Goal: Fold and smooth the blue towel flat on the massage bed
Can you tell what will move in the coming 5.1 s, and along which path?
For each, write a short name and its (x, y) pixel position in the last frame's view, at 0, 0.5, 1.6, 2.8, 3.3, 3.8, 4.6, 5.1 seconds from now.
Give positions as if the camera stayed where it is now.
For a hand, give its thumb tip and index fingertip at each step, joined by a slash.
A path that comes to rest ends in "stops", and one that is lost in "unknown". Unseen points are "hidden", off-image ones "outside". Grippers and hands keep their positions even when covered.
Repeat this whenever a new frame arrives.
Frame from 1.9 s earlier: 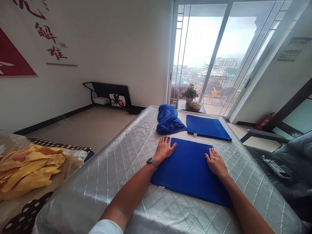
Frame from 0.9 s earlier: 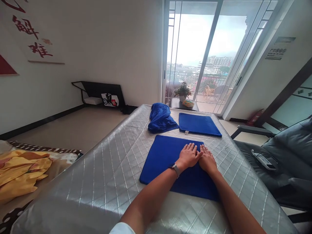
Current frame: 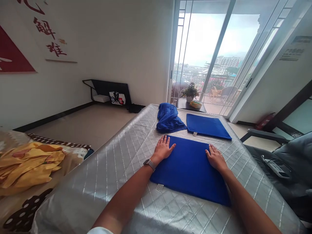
left hand: (175, 144)/(168, 137) (175, 142)/(167, 137) (179, 143)/(172, 136) (178, 143)/(171, 136) (177, 142)/(171, 134) (213, 158)/(206, 149) (175, 146)/(169, 139) (175, 146)/(169, 139)

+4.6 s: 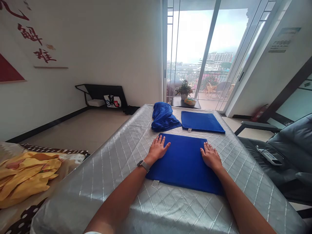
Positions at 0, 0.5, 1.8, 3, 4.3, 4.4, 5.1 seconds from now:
left hand: (170, 143)/(164, 137) (170, 143)/(164, 137) (204, 143)/(201, 140) (171, 141)/(165, 135) (170, 160)/(168, 148) (169, 160)/(167, 148) (173, 161)/(169, 149)

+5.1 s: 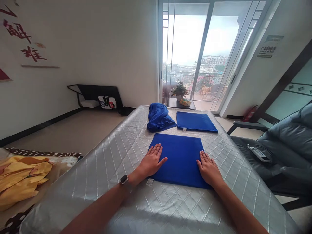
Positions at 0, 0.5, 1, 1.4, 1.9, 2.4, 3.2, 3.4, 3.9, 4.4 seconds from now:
left hand: (168, 159)/(164, 148) (203, 169)/(200, 155) (159, 167)/(158, 153) (159, 168)/(157, 153) (185, 174)/(183, 158) (185, 180)/(185, 161) (154, 179)/(157, 165) (154, 180)/(157, 166) (185, 181)/(186, 164) (194, 178)/(195, 162)
right hand: (198, 161)/(200, 152) (199, 162)/(199, 153) (198, 161)/(200, 152) (203, 176)/(203, 165) (202, 181)/(204, 169) (203, 182)/(204, 169) (204, 176)/(202, 165) (200, 167)/(200, 157) stops

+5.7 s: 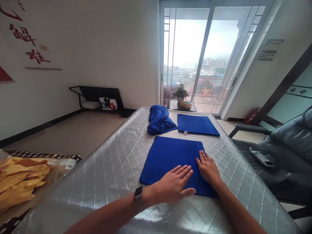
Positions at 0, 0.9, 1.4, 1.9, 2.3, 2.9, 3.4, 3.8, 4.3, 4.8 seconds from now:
left hand: (189, 196)/(192, 173) (162, 156)/(156, 147) (162, 156)/(156, 147) (162, 157)/(156, 147) (161, 157)/(155, 148) (204, 164)/(197, 154) (174, 152)/(168, 144) (165, 149)/(158, 142) (164, 149)/(158, 142) (166, 147)/(158, 141)
right hand: (198, 161)/(199, 153) (205, 157)/(204, 147) unknown

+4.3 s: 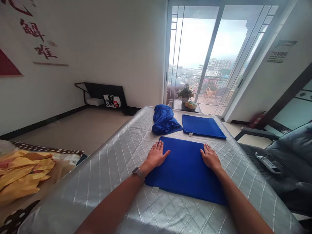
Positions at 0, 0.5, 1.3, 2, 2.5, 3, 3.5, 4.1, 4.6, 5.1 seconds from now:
left hand: (170, 151)/(162, 143) (172, 149)/(163, 141) (187, 145)/(182, 139) (171, 142)/(164, 136) (213, 154)/(206, 146) (186, 145)/(179, 139) (172, 143)/(164, 137) (172, 143)/(165, 137) (204, 162)/(199, 151) (192, 156)/(185, 147)
right hand: (201, 150)/(204, 145) (201, 150)/(204, 145) (203, 151)/(204, 145) (202, 150)/(204, 145) (202, 155)/(203, 146) (202, 151)/(204, 145) (202, 151)/(205, 145) (204, 158)/(206, 151) stops

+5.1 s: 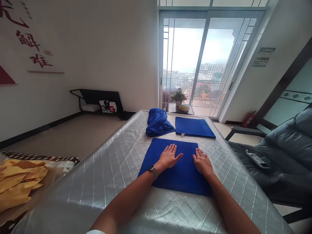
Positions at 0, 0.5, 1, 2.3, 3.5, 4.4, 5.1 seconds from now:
left hand: (182, 154)/(177, 146) (162, 154)/(156, 146) (163, 153)/(156, 146) (155, 174)/(154, 161) (152, 190)/(159, 176) (150, 183)/(151, 188) (150, 190)/(153, 182)
right hand: (194, 155)/(197, 149) (195, 155)/(196, 148) (196, 171)/(199, 161) (199, 187)/(199, 174) (198, 189)/(199, 175) (199, 194)/(196, 192) (203, 187)/(198, 187)

